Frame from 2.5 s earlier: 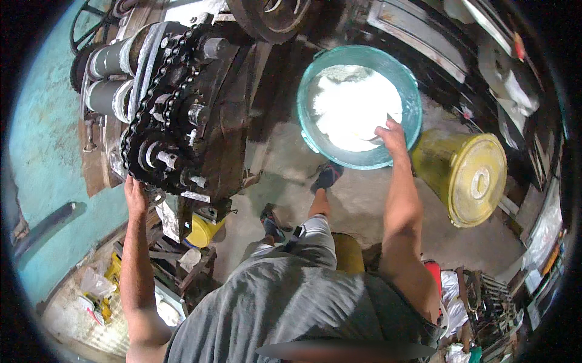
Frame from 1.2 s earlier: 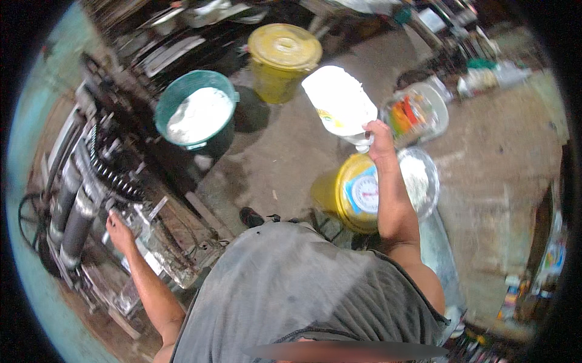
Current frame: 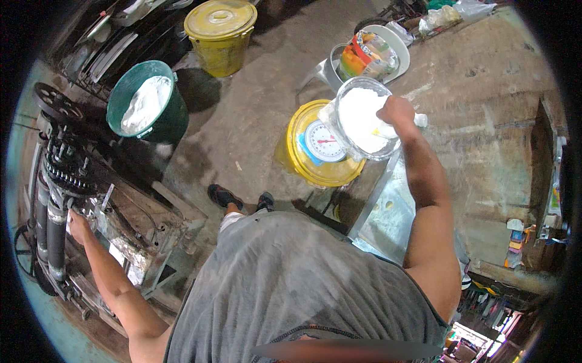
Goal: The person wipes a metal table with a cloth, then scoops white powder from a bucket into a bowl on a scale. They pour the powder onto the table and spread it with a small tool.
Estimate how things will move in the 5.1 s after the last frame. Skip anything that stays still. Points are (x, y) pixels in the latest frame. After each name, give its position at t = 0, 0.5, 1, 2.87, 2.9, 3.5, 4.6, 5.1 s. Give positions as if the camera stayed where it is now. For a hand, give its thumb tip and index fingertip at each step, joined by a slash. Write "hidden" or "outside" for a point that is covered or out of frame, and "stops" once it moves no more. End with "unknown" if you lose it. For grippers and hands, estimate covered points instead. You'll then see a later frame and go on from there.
white plastic jug scoop: (386, 122) (395, 115) (411, 111) (153, 88) (153, 92) (157, 113) (150, 81) (162, 56)
left hand: (71, 207)/(76, 219) (71, 206)/(76, 219) (71, 207)/(76, 219) (102, 253)/(99, 255) (106, 257)/(101, 259) (114, 271)/(108, 272) (88, 240)/(92, 242) (80, 212)/(82, 219)
right hand: (386, 112)/(390, 109) (394, 106)/(400, 102) (414, 108)/(416, 102) (153, 91)/(154, 88) (152, 95)/(153, 91) (154, 119)/(157, 114) (161, 76)/(162, 76) (182, 58)/(185, 58)

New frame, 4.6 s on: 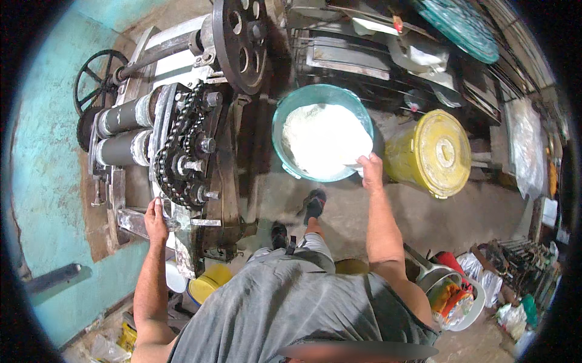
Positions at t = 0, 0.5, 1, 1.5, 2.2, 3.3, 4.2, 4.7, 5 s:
white plastic jug scoop: (348, 145) (381, 194) (414, 323) outside outside outside stops
left hand: (157, 202)/(159, 197) (170, 188)/(168, 180) (168, 174)/(166, 166) (169, 162)/(166, 158) stops
right hand: (359, 158)/(360, 158) (386, 223)/(387, 225) (398, 343)/(398, 344) outside outside outside outside stops

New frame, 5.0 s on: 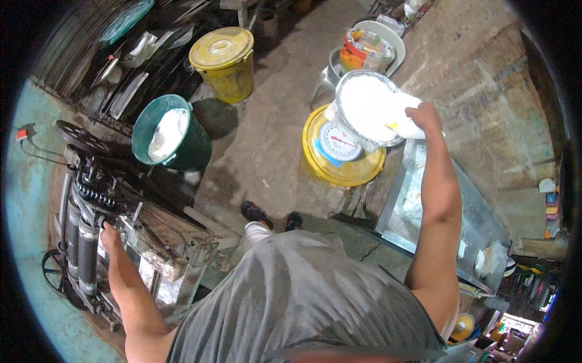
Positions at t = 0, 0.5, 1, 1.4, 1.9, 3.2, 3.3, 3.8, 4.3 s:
right hand: (410, 112)/(418, 115) (410, 113)/(418, 114) (410, 112)/(419, 113) (410, 111)/(419, 113) (409, 110)/(418, 112) (410, 110)/(421, 112) (411, 112)/(422, 112) (416, 122)/(428, 116) (379, 201)/(398, 200)

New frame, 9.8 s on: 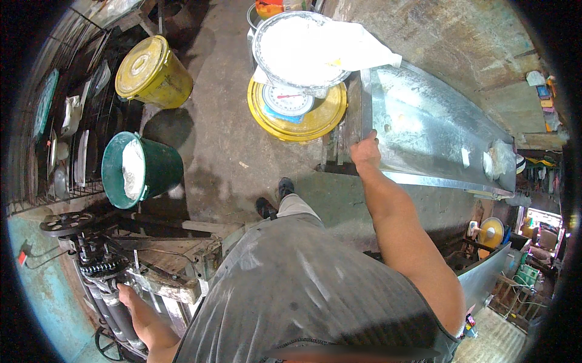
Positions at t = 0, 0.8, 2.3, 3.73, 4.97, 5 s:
left hand: (118, 281)/(124, 289) (113, 285)/(120, 295) (61, 178)/(78, 142) unknown

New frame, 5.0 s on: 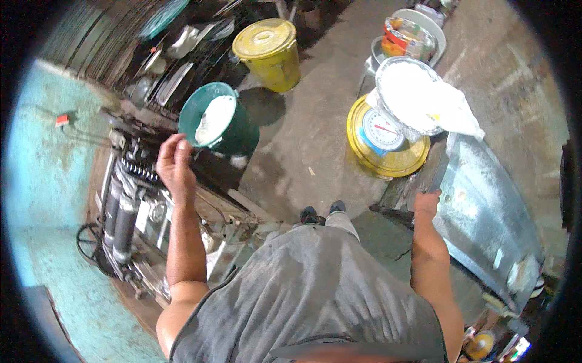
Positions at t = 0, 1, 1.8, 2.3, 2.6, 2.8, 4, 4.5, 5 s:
white plastic jug scoop: (450, 109) (450, 109) (446, 106) (451, 107) (458, 106) (465, 109) (458, 108) (464, 111) (462, 111)
left hand: (185, 142)/(184, 135) (139, 203)/(135, 214) (145, 199)/(152, 210) stops
right hand: (423, 193)/(439, 190) (422, 189)/(438, 188) (455, 107)/(472, 109) (457, 98)/(470, 102) (466, 99)/(473, 107) (476, 105)/(480, 115) (473, 113)/(472, 122) (479, 115)/(480, 124) (477, 114)/(478, 123)

